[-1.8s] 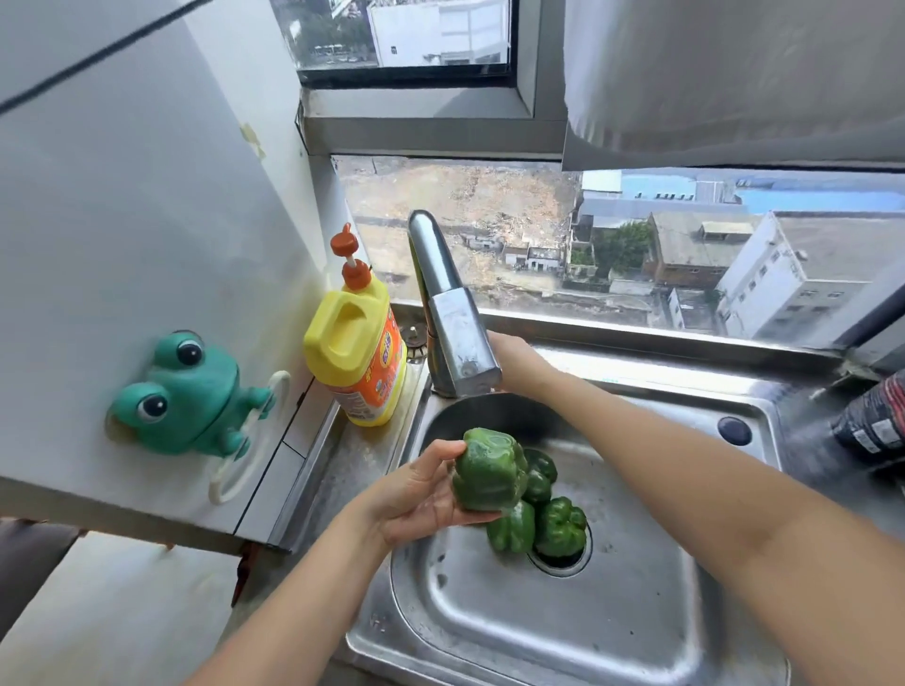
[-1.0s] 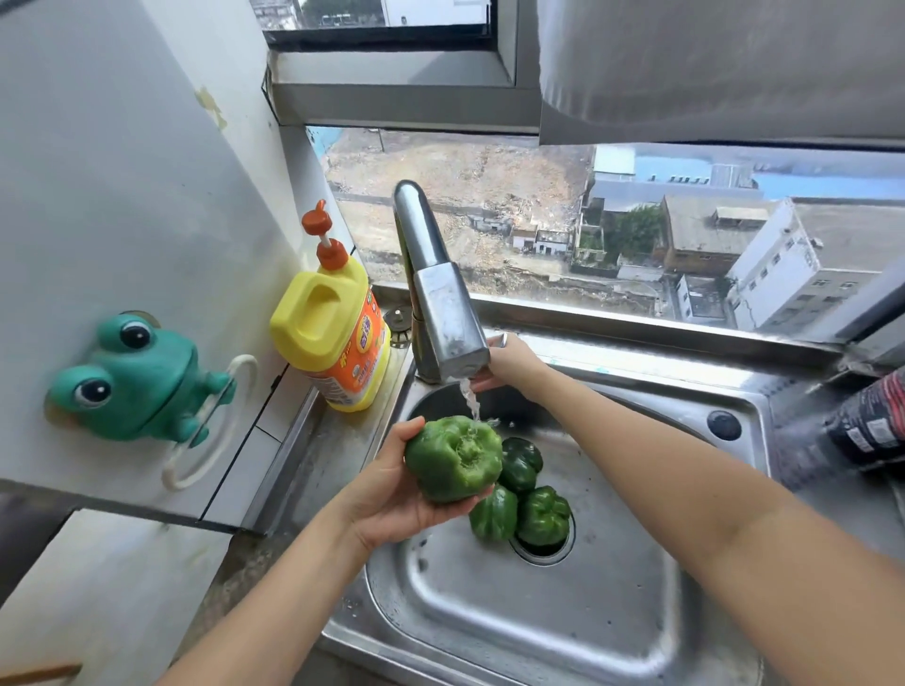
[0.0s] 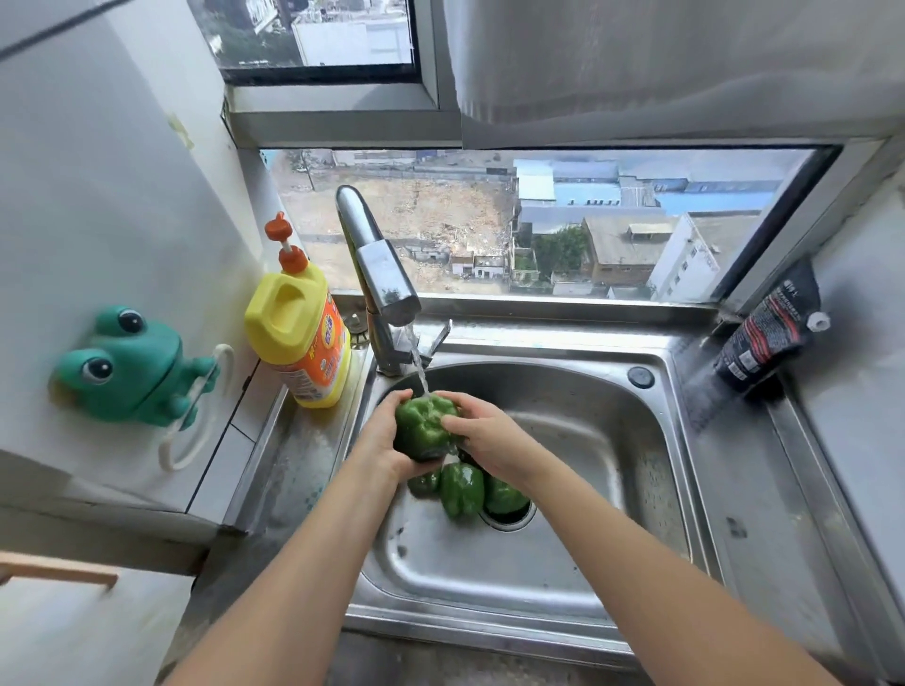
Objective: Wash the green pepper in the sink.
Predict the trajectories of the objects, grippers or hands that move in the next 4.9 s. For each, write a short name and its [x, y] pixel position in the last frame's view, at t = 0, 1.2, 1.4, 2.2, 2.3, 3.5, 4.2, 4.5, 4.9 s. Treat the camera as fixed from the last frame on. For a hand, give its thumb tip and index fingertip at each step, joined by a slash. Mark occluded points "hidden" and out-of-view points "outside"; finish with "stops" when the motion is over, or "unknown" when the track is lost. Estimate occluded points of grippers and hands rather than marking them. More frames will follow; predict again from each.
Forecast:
green bell pepper: [426, 427] [429, 402] [432, 396] [431, 381] [424, 379] [432, 393] [430, 384] [430, 381] [431, 366]
left hand: [420, 392]/[431, 406] [421, 371]/[430, 381] [426, 364]/[436, 375] [429, 347]/[453, 361] [434, 362]/[447, 367] [419, 365]/[447, 369] [430, 355]/[439, 366] [445, 365]/[442, 368] [416, 331]/[445, 344]
right hand: [436, 425]/[426, 400] [443, 387]/[426, 374] [438, 405]/[423, 364] [417, 354]/[417, 350] [405, 382]/[406, 349] [439, 393]/[423, 359] [433, 389]/[420, 353] [434, 383]/[423, 349] [426, 336]/[424, 326]

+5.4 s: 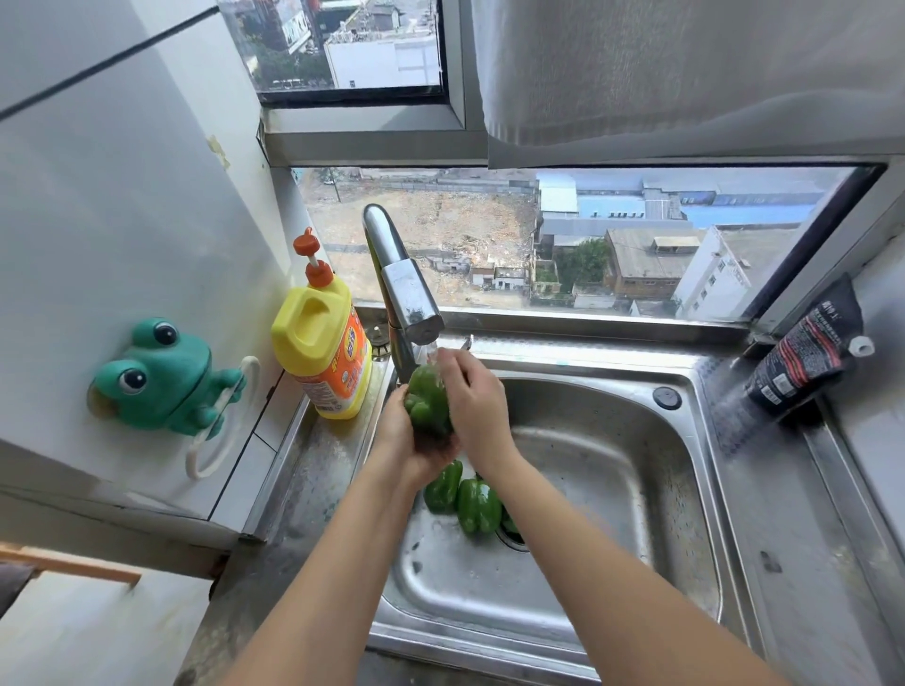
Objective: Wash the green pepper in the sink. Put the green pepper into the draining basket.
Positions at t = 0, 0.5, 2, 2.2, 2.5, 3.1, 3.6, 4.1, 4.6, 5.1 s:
green bell pepper: [428, 402] [454, 398] [443, 428] [452, 426] [451, 448] [438, 450] [475, 460] [559, 485] [670, 544] outside
chrome faucet lever: [465, 345] [465, 345] [465, 345] [457, 345] [463, 342] [454, 350] [446, 357] stops
left hand: [424, 378]/[454, 385] [451, 362]/[445, 363] [464, 436]/[442, 405] [474, 467]/[455, 392] [464, 490]/[452, 413] [461, 480]/[439, 425] [472, 428]/[494, 464] [522, 438]/[559, 506] [569, 539]/[569, 463] outside
right hand: [426, 360]/[421, 366] [460, 340]/[446, 383] [466, 368]/[475, 354] [445, 365]/[457, 346] [449, 358]/[446, 354] [429, 342]/[432, 334] [499, 384]/[480, 374] [545, 529]/[535, 422] [669, 568]/[643, 478] outside

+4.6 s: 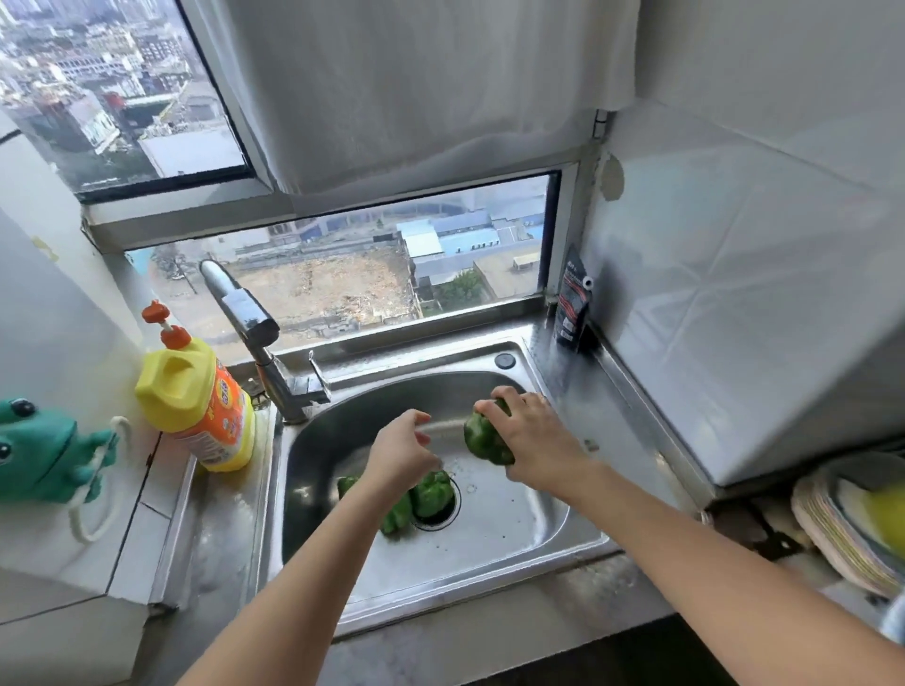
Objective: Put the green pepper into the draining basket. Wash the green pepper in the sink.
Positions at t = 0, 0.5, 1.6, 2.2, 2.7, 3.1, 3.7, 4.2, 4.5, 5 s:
green bell pepper: [489, 433] [669, 519] outside outside hidden hidden hidden hidden hidden hidden
green bell pepper: [431, 494] [431, 494] [431, 494] [431, 494] [431, 494] [429, 486] [423, 488] [368, 454] [339, 437] [337, 437]
left hand: [440, 469]/[430, 417] [583, 470]/[548, 513] outside/[890, 627] [540, 488]/[527, 498] [353, 546]/[354, 542] [346, 556]/[343, 573] [337, 538]/[339, 552] [354, 427]/[371, 440] [329, 415]/[345, 424] [327, 425]/[345, 422]
right hand: [511, 463]/[477, 406] [631, 503]/[692, 483] outside [646, 448]/[680, 501] [445, 478]/[446, 484] [433, 498]/[434, 456] [420, 507]/[424, 467] [358, 437]/[366, 433] [311, 368]/[338, 366] [330, 377]/[329, 382]

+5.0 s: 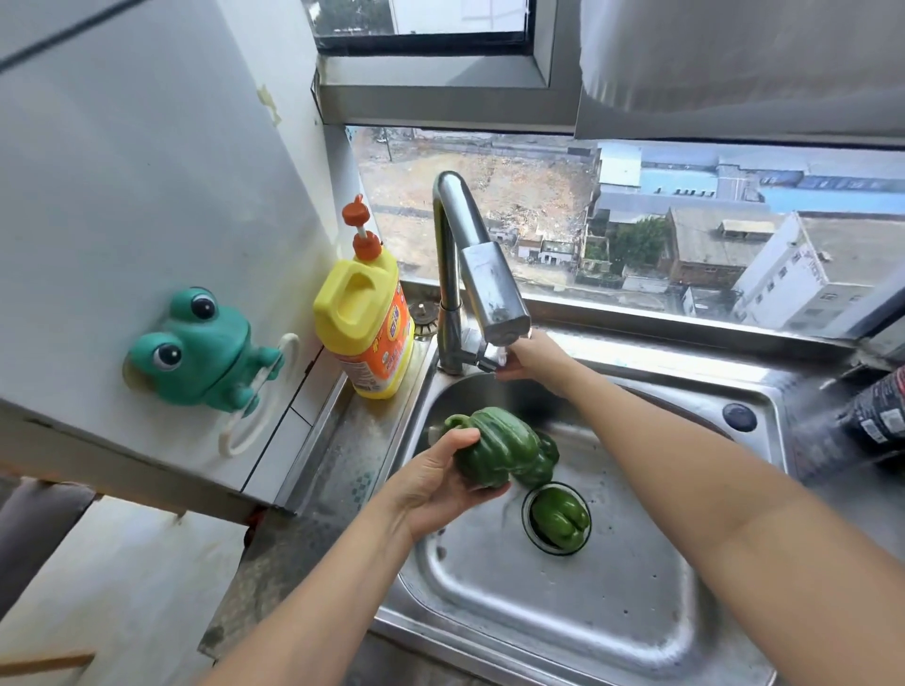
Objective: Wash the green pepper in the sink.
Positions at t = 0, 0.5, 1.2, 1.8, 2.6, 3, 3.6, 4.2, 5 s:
green bell pepper: [495, 447] [488, 449] [488, 433] [494, 423] [497, 406] [507, 410] [509, 400] [495, 416] [487, 398]
left hand: [495, 449]/[510, 434] [510, 474]/[504, 430] [485, 381]/[512, 404] [490, 380]/[513, 399] [508, 367]/[529, 379] [498, 369]/[519, 381] [513, 374]/[511, 353] [510, 389]/[530, 399] [465, 356]/[494, 371]
right hand: [501, 349]/[497, 354] [502, 419]/[487, 420] [489, 399]/[484, 389] [479, 426]/[482, 383] [505, 374]/[493, 360] [515, 356]/[501, 391] [529, 364]/[497, 378] [479, 386]/[493, 377] [485, 405]/[482, 363]

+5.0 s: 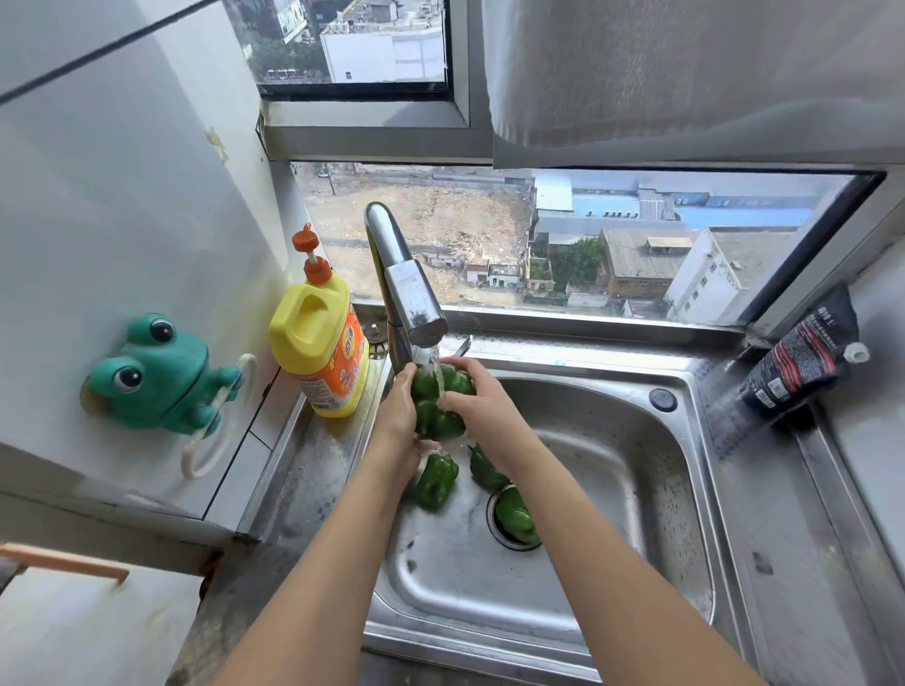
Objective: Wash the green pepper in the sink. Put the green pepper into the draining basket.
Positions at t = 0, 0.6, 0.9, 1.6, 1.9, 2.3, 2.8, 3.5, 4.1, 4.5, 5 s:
green bell pepper: [440, 402] [450, 429] [441, 392] [452, 397] [450, 428] [446, 458] [440, 457] [454, 468] [522, 471] [597, 564] outside
chrome faucet lever: [462, 348] [462, 348] [462, 348] [462, 348] [462, 348] [462, 344] [441, 332] [443, 354] stops
left hand: [417, 364]/[444, 376] [436, 365]/[466, 380] [446, 355]/[455, 373] [421, 356]/[462, 365] [431, 393]/[452, 402] [443, 433]/[455, 444] [447, 447]/[450, 450] [485, 493]/[452, 442] [496, 439]/[509, 461] [490, 522]/[536, 443] outside
right hand: [438, 406]/[432, 369] [439, 356]/[457, 367] [458, 342]/[449, 375] [464, 354]/[445, 356] [459, 362]/[453, 362] [438, 352]/[451, 354] [438, 343]/[448, 328] [479, 421]/[478, 402] [505, 505]/[518, 427] [607, 581]/[598, 492] outside

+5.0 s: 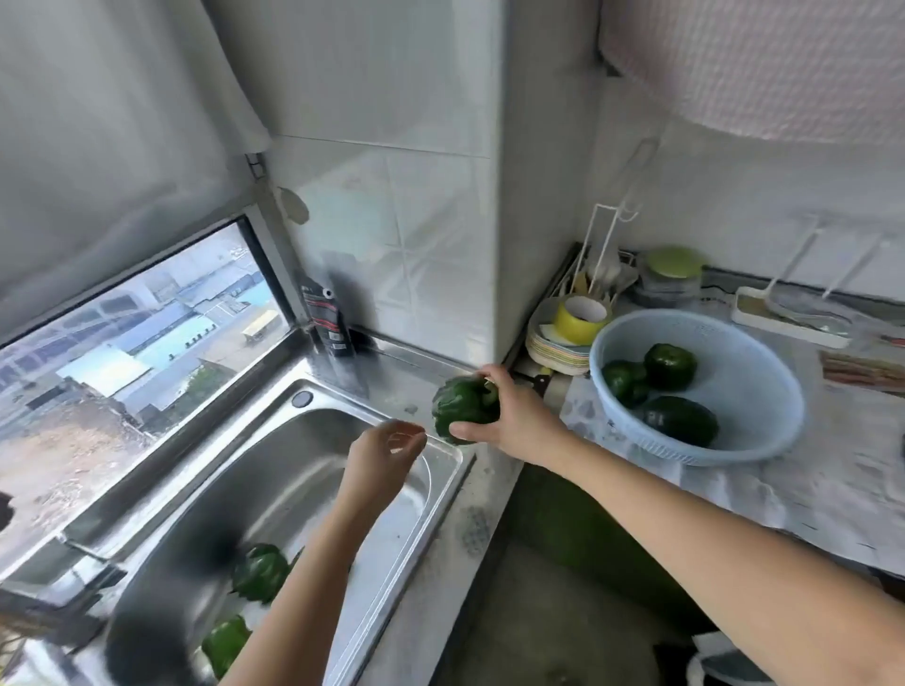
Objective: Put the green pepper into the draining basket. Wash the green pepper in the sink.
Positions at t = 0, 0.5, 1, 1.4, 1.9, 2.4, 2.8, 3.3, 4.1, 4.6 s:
green bell pepper: [465, 407] [745, 350] [747, 395] [764, 387] hidden hidden hidden hidden hidden hidden
green bell pepper: [226, 646] [226, 646] [226, 646] [226, 646] [226, 646] [226, 646] [237, 634] [203, 637] [162, 592] [164, 576]
chrome faucet lever: [88, 553] [88, 553] [88, 553] [88, 553] [88, 553] [88, 553] [88, 553] [88, 553] [109, 542] [130, 532]
left hand: [431, 433]/[433, 431] [615, 400]/[621, 387] [621, 408]/[634, 388] [520, 409]/[522, 402] [270, 582]/[271, 582] outside/[171, 678] outside/[160, 682] [226, 663]/[164, 680] [148, 560]/[173, 563] [119, 571]/[185, 541]
right hand: [456, 426]/[479, 372] [715, 370]/[747, 333] [750, 385]/[731, 353] [581, 332]/[594, 352] [347, 496]/[356, 496] [255, 594]/[250, 582] [209, 636]/[233, 599] [188, 639]/[192, 613] [83, 549]/[142, 539] [126, 538]/[136, 544]

